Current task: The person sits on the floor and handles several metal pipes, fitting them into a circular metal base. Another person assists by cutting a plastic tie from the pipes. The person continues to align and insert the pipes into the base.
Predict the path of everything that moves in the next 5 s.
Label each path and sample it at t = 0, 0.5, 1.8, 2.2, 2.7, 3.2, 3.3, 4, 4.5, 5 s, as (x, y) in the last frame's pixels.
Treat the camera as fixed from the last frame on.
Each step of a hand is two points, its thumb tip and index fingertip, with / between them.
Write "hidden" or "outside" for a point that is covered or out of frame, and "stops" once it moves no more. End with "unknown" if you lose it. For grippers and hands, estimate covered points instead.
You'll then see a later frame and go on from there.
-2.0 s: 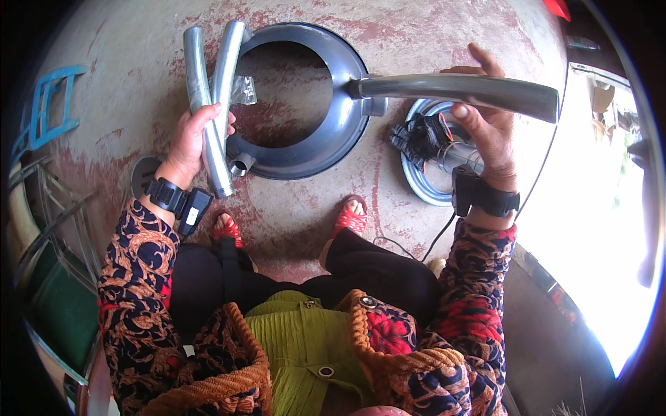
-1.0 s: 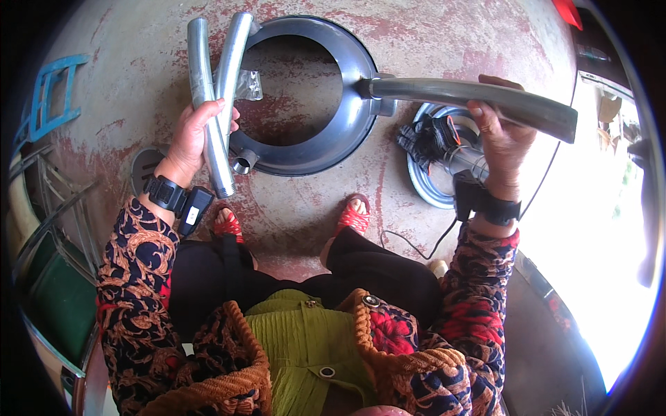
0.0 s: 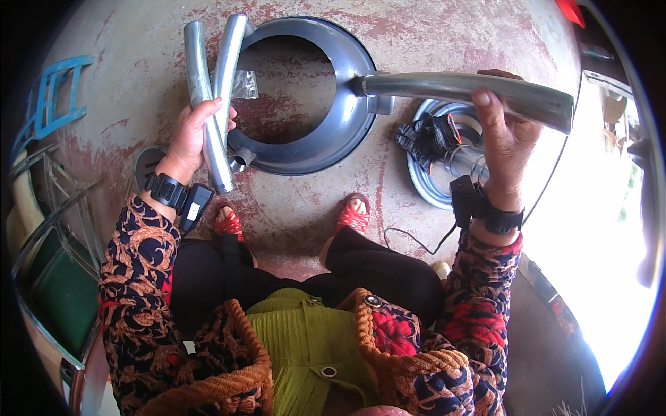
left hand: (216, 99)/(229, 104) (214, 100)/(228, 104) (214, 99)/(230, 107) (214, 100)/(230, 108) (216, 99)/(230, 105) (216, 99)/(229, 105) (216, 99)/(228, 104) (201, 98)/(217, 104) (210, 97)/(222, 104) (218, 97)/(232, 103)
right hand: (464, 96)/(477, 78) (474, 108)/(479, 62) (489, 119)/(504, 68) (478, 122)/(509, 77) (483, 103)/(518, 60) (469, 115)/(497, 72) (464, 112)/(494, 73) (450, 110)/(466, 80) (452, 86)/(466, 64) (499, 94)/(519, 55)

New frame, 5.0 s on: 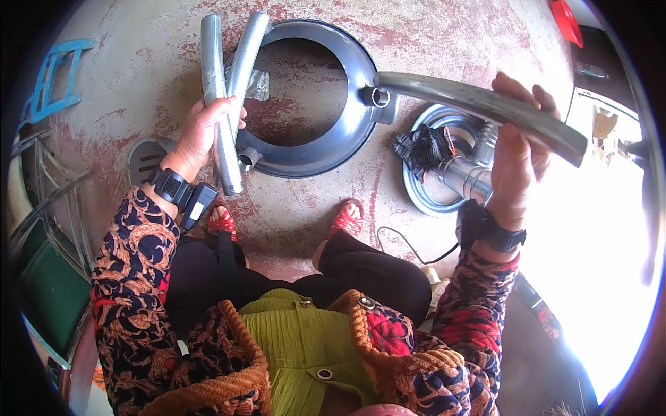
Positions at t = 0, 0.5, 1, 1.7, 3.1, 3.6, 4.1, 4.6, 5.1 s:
single threaded metal pipe: (484, 103) (479, 112) (468, 119) (471, 105) (476, 110) (474, 112) (471, 102) (468, 111) (477, 119)
left hand: (230, 97)/(241, 104) (239, 97)/(247, 101) (244, 98)/(251, 103) (245, 98)/(253, 103) (231, 100)/(244, 107) stops
right hand: (505, 121)/(524, 86) (519, 127)/(534, 107) (506, 111)/(519, 111) (517, 104)/(522, 100) (539, 131)/(540, 124) (513, 113)/(532, 116) (509, 94)/(525, 98) (498, 136)/(498, 93) (489, 147)/(501, 105)

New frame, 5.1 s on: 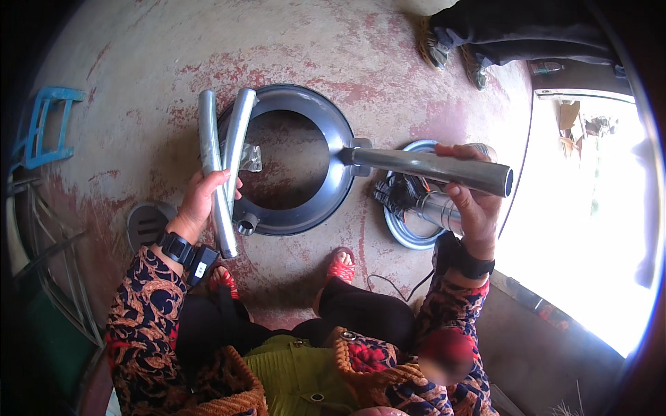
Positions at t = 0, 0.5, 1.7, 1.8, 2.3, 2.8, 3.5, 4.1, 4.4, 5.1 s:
single threaded metal pipe: (432, 166) (436, 153) (435, 153) (435, 154) (435, 152) (435, 155) (435, 157) (480, 153) (411, 168) (372, 202)
pair of metal pipes: (222, 171) (220, 170) (222, 170) (222, 170) (220, 170) (220, 169) (219, 170) (216, 173) (220, 172) (289, 171)
left hand: (224, 170)/(236, 176) (222, 169)/(236, 176) (224, 170)/(235, 173) (224, 170)/(236, 173) (223, 169)/(235, 173) (223, 170)/(234, 173) (222, 168)/(234, 175) (216, 173)/(231, 180) (226, 174)/(234, 179) (298, 198)/(311, 195)
right hand: (445, 190)/(454, 147) (465, 160)/(465, 134) (462, 154)/(465, 133) (459, 159)/(460, 136) (455, 154)/(462, 129) (442, 149)/(460, 138) (453, 159)/(463, 132) (526, 184)/(529, 153) (465, 164)/(453, 159) (426, 183)/(411, 170)

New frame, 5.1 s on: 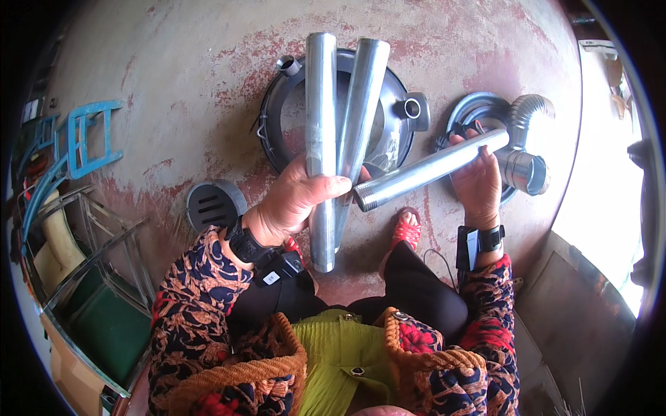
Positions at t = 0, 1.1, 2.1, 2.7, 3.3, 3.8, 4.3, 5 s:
single threaded metal pipe: (432, 167) (418, 177) (421, 160) (506, 129) (505, 129) (505, 136) (502, 128) (500, 134)
pair of metal pipes: (334, 149) (335, 193) (328, 182) (290, 168) (292, 167) (293, 168) (289, 167) (286, 164)
left hand: (346, 179)/(361, 171) (345, 197)/(357, 193) (337, 193)/(348, 185) (300, 173)/(307, 173) (301, 172)/(310, 170) (302, 173)/(308, 173) (299, 169)/(306, 168) (296, 171)/(299, 163)
right hand: (488, 147)/(471, 131) (470, 137)/(456, 152) (470, 129)/(457, 135) (536, 126)/(538, 124) (512, 124)/(529, 113) (506, 151)/(516, 118) (497, 138)/(508, 115) (482, 143)/(492, 113)

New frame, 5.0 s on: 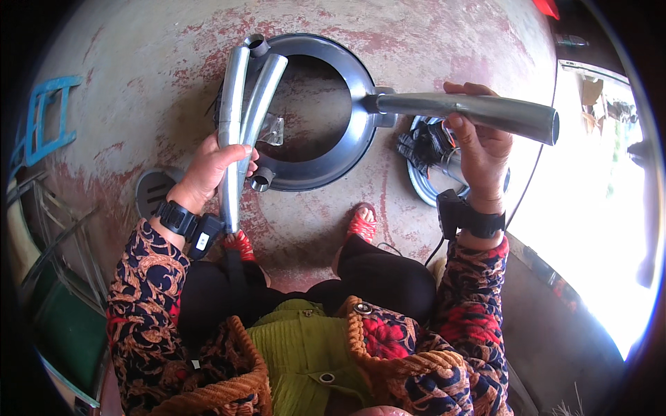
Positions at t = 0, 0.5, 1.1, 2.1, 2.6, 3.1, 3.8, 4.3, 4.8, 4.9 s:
single threaded metal pipe: (467, 108) (468, 101) (468, 109) (468, 104) (466, 103) (467, 104) (476, 98) (468, 92) (459, 82) (461, 83)
pair of metal pipes: (237, 140) (237, 140) (235, 140) (235, 138) (235, 138) (233, 138) (240, 125) (242, 129) (229, 140) (227, 137)
left hand: (247, 147)/(251, 142) (247, 146)/(251, 145) (243, 147)/(251, 145) (244, 144)/(251, 143) (244, 144)/(250, 144) (241, 144)/(247, 144) (247, 135)/(251, 133) (248, 147)/(257, 141) (236, 159)/(240, 160) (234, 155)/(239, 153)
right hand: (448, 117)/(459, 89) (465, 95)/(475, 97) (461, 122)/(462, 88) (457, 99)/(470, 90) (459, 108)/(471, 85) (465, 115)/(472, 77) (466, 114)/(482, 66) (452, 108)/(450, 80) (441, 89)/(449, 75) (452, 92)/(452, 67)

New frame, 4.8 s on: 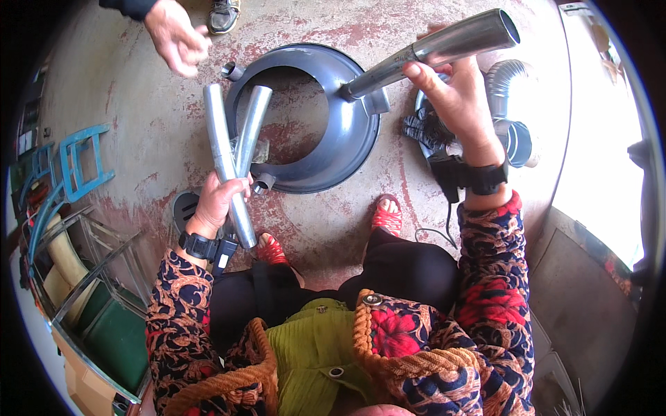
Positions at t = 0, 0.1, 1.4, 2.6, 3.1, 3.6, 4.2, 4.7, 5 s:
single threaded metal pipe: (430, 51) (431, 52) (435, 60) (440, 66) (433, 67) (430, 69) (433, 63) (429, 64) (434, 65)
left hand: (242, 181)/(249, 179) (241, 177)/(247, 173) (248, 173)/(248, 167) (246, 174)/(246, 168) (247, 172)/(246, 164) (245, 171)/(248, 169) (246, 170)/(246, 165) stops
right hand: (408, 66)/(419, 47) (420, 67)/(418, 37) (417, 68)/(428, 55) (428, 82)/(436, 57) (433, 80)/(433, 47) (429, 80)/(433, 36) (426, 74)/(431, 45) (425, 77)/(423, 43) (404, 75)/(424, 67)

